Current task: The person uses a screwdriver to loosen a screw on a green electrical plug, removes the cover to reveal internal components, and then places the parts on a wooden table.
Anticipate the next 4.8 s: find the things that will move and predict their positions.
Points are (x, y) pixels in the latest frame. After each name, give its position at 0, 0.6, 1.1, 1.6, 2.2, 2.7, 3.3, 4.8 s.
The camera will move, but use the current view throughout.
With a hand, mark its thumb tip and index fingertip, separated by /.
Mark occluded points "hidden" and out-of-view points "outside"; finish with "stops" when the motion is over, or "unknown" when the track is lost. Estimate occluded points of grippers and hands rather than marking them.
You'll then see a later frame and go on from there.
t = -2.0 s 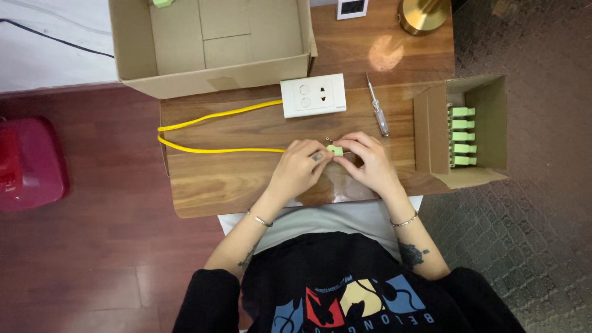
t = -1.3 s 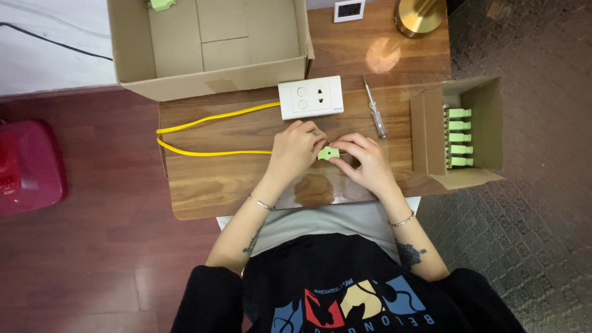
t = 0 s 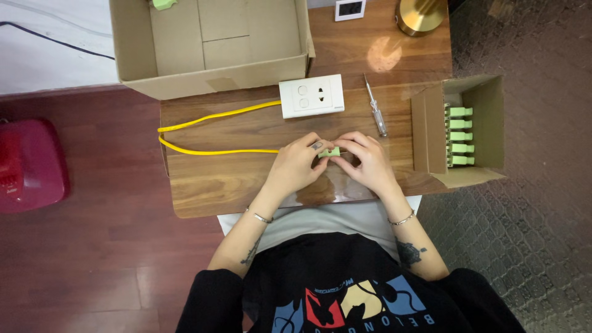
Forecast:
green electrical plug: (333, 152) (333, 152) (332, 153) (332, 151) (325, 127) (329, 130) (330, 130) (326, 127)
clear-handled screwdriver: (375, 107) (375, 107) (375, 107) (375, 107) (375, 107) (375, 107) (375, 107) (358, 148)
left hand: (327, 162)/(327, 153) (325, 163)/(326, 154) (322, 158)/(327, 157) (327, 164)/(327, 151) (326, 135)/(326, 126) (327, 139)/(327, 130) (326, 139)/(327, 132) (323, 137)/(323, 129)
right hand: (332, 157)/(332, 145) (333, 158)/(331, 145) (333, 160)/(332, 144) (340, 148)/(340, 133) (332, 142)/(332, 143) (338, 132)/(337, 134) (343, 129)/(342, 127) (363, 155)/(364, 150)

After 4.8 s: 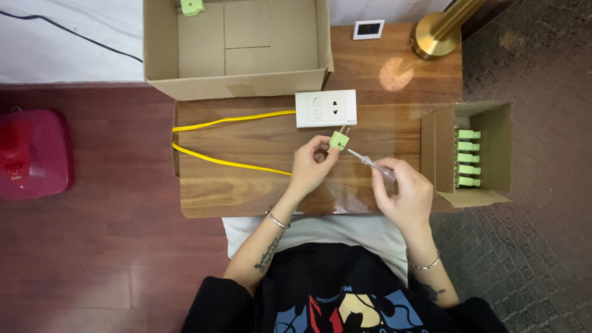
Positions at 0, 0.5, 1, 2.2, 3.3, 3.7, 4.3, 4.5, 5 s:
right hand: (375, 171)/(376, 166) (373, 173)/(369, 169) (372, 167)/(373, 161) (371, 163)/(372, 147) (368, 165)/(370, 158) (368, 165)/(373, 160) (364, 159)/(378, 165) (366, 166)/(372, 163) (368, 168)/(370, 167)

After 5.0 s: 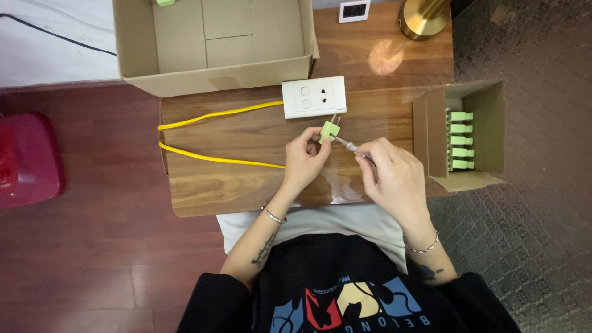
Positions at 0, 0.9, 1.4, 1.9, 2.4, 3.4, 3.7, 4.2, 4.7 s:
green electrical plug: (329, 131) (331, 134) (331, 133) (329, 131) (330, 132) (329, 129) (327, 122) (337, 88) (330, 90)
yellow cable: (162, 144) (161, 145) (161, 145) (161, 145) (160, 145) (160, 148) (162, 149) (163, 133) (162, 129)
clear-handled screwdriver: (353, 148) (356, 150) (357, 150) (369, 145) (376, 110) stops
left hand: (326, 141)/(326, 133) (328, 143)/(328, 135) (326, 143)/(328, 135) (327, 141)/(326, 132) (327, 141)/(327, 133) (322, 143)/(321, 137) (320, 138)/(320, 134) (307, 123)/(302, 113) (317, 112)/(298, 89)
right hand: (358, 157)/(360, 156) (351, 149)/(365, 154) (352, 150)/(369, 158) (369, 142)/(378, 151) (375, 122)/(385, 123) (332, 142)/(324, 136) (332, 119)/(326, 112) (328, 93)/(329, 83) (319, 99)/(327, 83)

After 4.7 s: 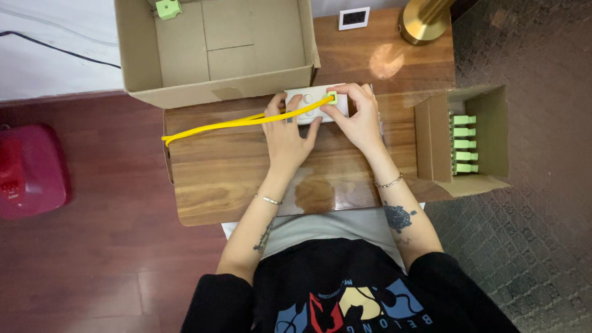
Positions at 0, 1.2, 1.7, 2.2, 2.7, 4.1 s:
left hand: (319, 119)/(300, 97) (315, 118)/(307, 99) (305, 109)/(305, 98) (305, 110)/(297, 104) (304, 117)/(299, 120) outside

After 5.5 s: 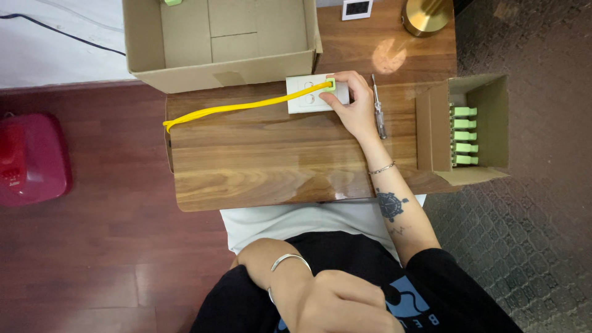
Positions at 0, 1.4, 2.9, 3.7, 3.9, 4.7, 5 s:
left hand: outside/(382, 330) (347, 327)/(363, 332) (361, 329)/outside unknown

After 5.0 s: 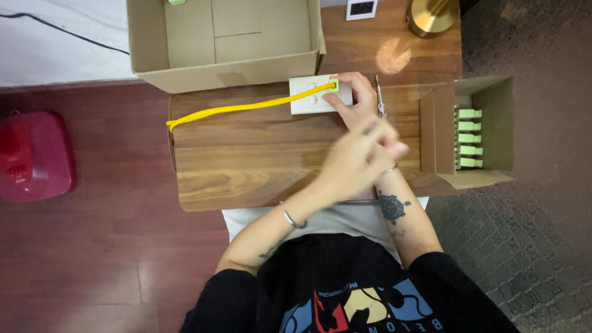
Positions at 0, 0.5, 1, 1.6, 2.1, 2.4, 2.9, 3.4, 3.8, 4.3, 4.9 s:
left hand: (399, 151)/(392, 147) (316, 97)/(311, 91) (329, 106)/(311, 81) (328, 105)/(314, 83) (326, 105)/(314, 84) (327, 105)/(317, 84) (312, 97)/(304, 76) (315, 97)/(302, 80) (315, 98)/(300, 80) (318, 98)/(300, 79) (329, 108)/(312, 78)

